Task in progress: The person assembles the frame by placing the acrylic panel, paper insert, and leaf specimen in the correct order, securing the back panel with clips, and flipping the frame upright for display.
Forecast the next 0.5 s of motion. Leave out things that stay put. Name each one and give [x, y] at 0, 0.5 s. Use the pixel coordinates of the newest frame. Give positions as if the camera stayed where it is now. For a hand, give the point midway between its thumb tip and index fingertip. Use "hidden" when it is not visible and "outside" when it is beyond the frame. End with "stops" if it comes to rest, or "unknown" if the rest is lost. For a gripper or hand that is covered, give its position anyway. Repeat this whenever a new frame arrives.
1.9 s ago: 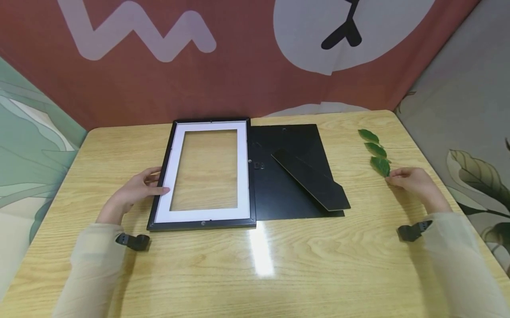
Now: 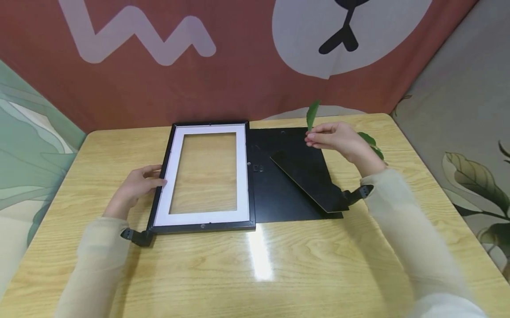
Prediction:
green leaf: [312, 114] [264, 123]
right hand: [311, 136] [285, 131]

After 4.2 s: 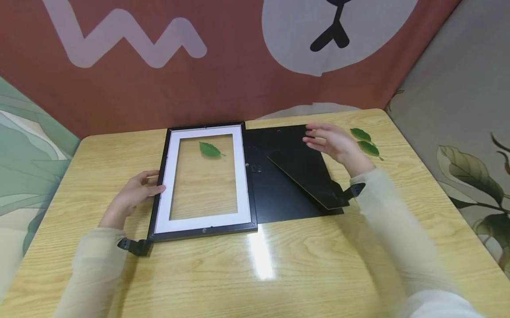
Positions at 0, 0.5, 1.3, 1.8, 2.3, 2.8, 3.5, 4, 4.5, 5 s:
green leaf: [369, 148] [369, 148] [369, 148] [369, 148] [367, 149] [366, 149] [371, 144] [368, 132] [352, 115] [322, 106]
right hand: [312, 128] [358, 134] [388, 147] [385, 153] [380, 157] [381, 158] [382, 157] [377, 143] [359, 129] [328, 123]

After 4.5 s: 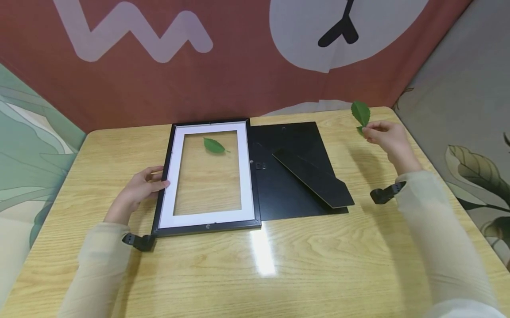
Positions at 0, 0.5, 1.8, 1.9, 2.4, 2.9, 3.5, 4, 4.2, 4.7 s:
green leaf: [360, 113] [329, 103] [235, 139] [232, 142] [221, 154] [215, 161] [213, 165] stops
right hand: [366, 127] [334, 121] [252, 150] [249, 152] [240, 159] [234, 159] [231, 155] [237, 147] [245, 138] unknown

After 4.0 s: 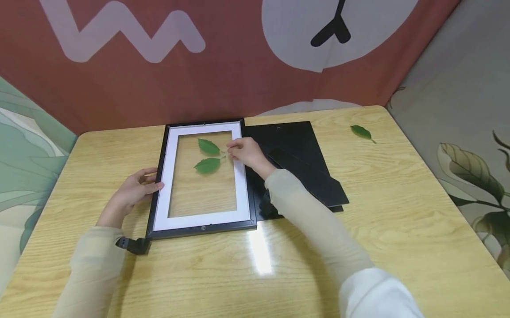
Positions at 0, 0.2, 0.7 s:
right hand: [231, 148] [240, 138] unknown

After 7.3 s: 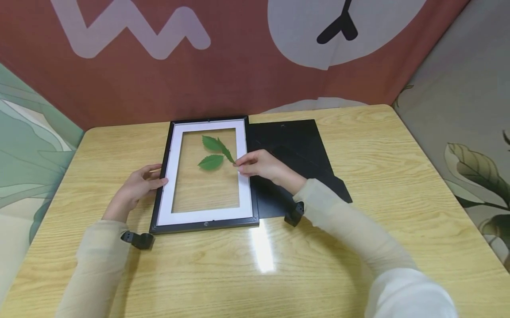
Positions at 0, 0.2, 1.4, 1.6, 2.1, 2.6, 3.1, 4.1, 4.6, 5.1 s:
green leaf: [226, 151] [221, 159] [209, 183] [212, 187] [212, 185] [206, 185] stops
right hand: [240, 168] [237, 171] [230, 177] [230, 177] [230, 173] [231, 171] [242, 158] [326, 141] [338, 147] [339, 150]

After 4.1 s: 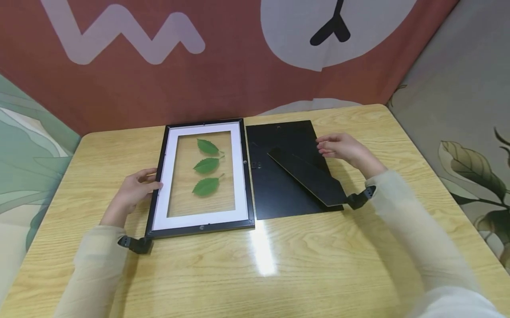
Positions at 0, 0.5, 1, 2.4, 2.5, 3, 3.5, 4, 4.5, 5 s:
black back panel with stand: [289, 167] [289, 167] [289, 167] [289, 167] [289, 167] [292, 167] [298, 168] [302, 169] stops
right hand: [321, 141] [334, 147] [334, 150] [334, 152] [334, 152] [336, 153] [342, 155] stops

